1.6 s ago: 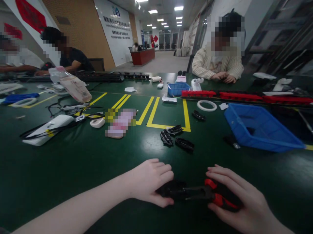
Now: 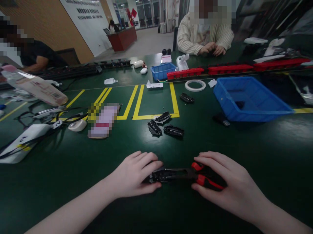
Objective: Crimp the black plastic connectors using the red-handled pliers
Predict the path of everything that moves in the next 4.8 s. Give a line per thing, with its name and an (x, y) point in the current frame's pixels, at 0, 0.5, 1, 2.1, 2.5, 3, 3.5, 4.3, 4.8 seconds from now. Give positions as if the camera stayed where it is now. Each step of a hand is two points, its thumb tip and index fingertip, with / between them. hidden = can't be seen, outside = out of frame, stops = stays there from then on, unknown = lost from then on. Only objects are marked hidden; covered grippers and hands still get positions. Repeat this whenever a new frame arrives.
red-handled long-nose pliers: (196, 175) (193, 181) (191, 169) (195, 163) (189, 172) stops
left hand: (159, 182)/(163, 166) (161, 184)/(163, 164) (162, 184)/(164, 161) (163, 186)/(156, 168) stops
right hand: (197, 183)/(194, 162) (196, 189)/(192, 166) (194, 179)/(189, 157) (202, 170)/(197, 154) (197, 178)/(191, 159) (196, 180)/(190, 161) (195, 183)/(190, 163) stops

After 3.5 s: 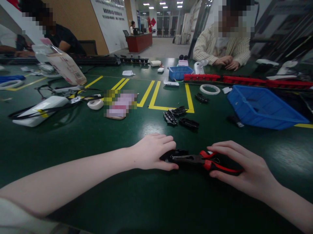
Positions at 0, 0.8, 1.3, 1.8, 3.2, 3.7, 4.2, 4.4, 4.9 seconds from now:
red-handled long-nose pliers: (204, 160) (204, 161) (203, 161) (203, 159) (205, 159) (207, 161) (206, 169) (206, 166) (208, 166)
black plastic connector: (175, 156) (175, 157) (175, 158) (175, 156) (176, 157) (177, 163) stops
left hand: (177, 169)/(170, 154) (178, 170)/(171, 154) (177, 171)/(170, 154) (178, 169)/(171, 153) (179, 172)/(171, 154) (181, 182)/(166, 159) (183, 189)/(167, 162) (183, 187)/(167, 162) (181, 186)/(168, 161)
right hand: (212, 169)/(207, 150) (211, 168)/(207, 151) (211, 168)/(207, 152) (212, 166)/(208, 150) (212, 166)/(208, 151) (212, 166)/(208, 154) (214, 175)/(207, 159) (213, 175)/(209, 158) (215, 174)/(211, 157)

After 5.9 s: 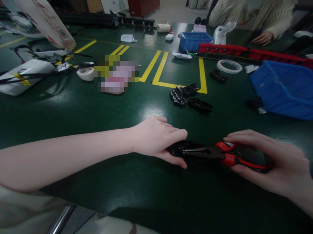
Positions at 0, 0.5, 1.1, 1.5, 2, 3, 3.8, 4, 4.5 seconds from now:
red-handled long-nose pliers: (223, 153) (220, 153) (226, 148) (231, 131) (233, 129) stops
left hand: (185, 170)/(174, 144) (182, 166)/(174, 144) (183, 163)/(173, 144) (184, 158)/(175, 142) (183, 164)/(176, 140) (188, 170)/(175, 143) stops
right hand: (229, 164)/(226, 143) (227, 163)/(222, 143) (233, 154)/(229, 136) (237, 137)/(235, 121) (191, 159)/(181, 148) (188, 152)/(186, 151) (191, 149)/(189, 152) stops

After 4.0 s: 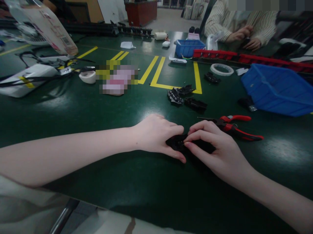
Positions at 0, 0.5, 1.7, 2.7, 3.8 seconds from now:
red-handled long-nose pliers: (225, 125) (225, 125) (225, 125) (228, 124) (218, 144)
left hand: (185, 162)/(172, 139) (185, 162)/(174, 140) (184, 162)/(175, 139) (182, 156)/(174, 139) (182, 161)/(169, 141)
right hand: (189, 142)/(187, 147) (188, 143)/(186, 147) (184, 146)/(184, 150) (221, 133)/(223, 112) (215, 150)/(216, 136)

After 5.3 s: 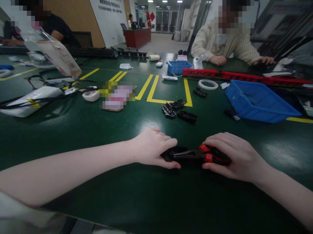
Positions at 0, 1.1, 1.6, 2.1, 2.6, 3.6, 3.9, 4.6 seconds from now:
red-handled long-nose pliers: (205, 154) (203, 152) (202, 153) (203, 153) (204, 153) (202, 151) (203, 150) (201, 149)
left hand: (178, 169)/(168, 151) (176, 164)/(167, 151) (176, 165)/(167, 152) (176, 164)/(167, 151) (176, 165)/(168, 151) (177, 164)/(168, 152) stops
right hand: (203, 164)/(203, 147) (208, 148)/(200, 148) (202, 161)/(199, 147) (200, 159)/(201, 147) (200, 158)/(200, 147) (199, 158)/(200, 146) (201, 157)/(202, 145) (199, 155)/(201, 144)

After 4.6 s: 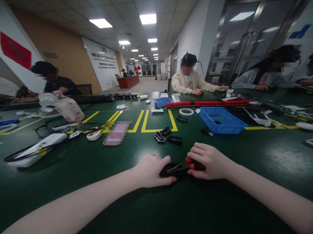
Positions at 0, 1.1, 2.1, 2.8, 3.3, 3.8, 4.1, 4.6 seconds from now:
red-handled long-nose pliers: (188, 164) (195, 159) (193, 162) (194, 162) (192, 164) (195, 161) stops
black plastic connector: (170, 170) (176, 166) stops
left hand: (175, 181)/(166, 169) (181, 174)/(170, 166) stops
right hand: (189, 171)/(189, 161) (195, 165)/(193, 155) (193, 167)/(192, 158) (193, 167)/(193, 158) (191, 170)/(191, 160) (194, 167)/(192, 156) (193, 168)/(193, 158) (194, 166)/(194, 156)

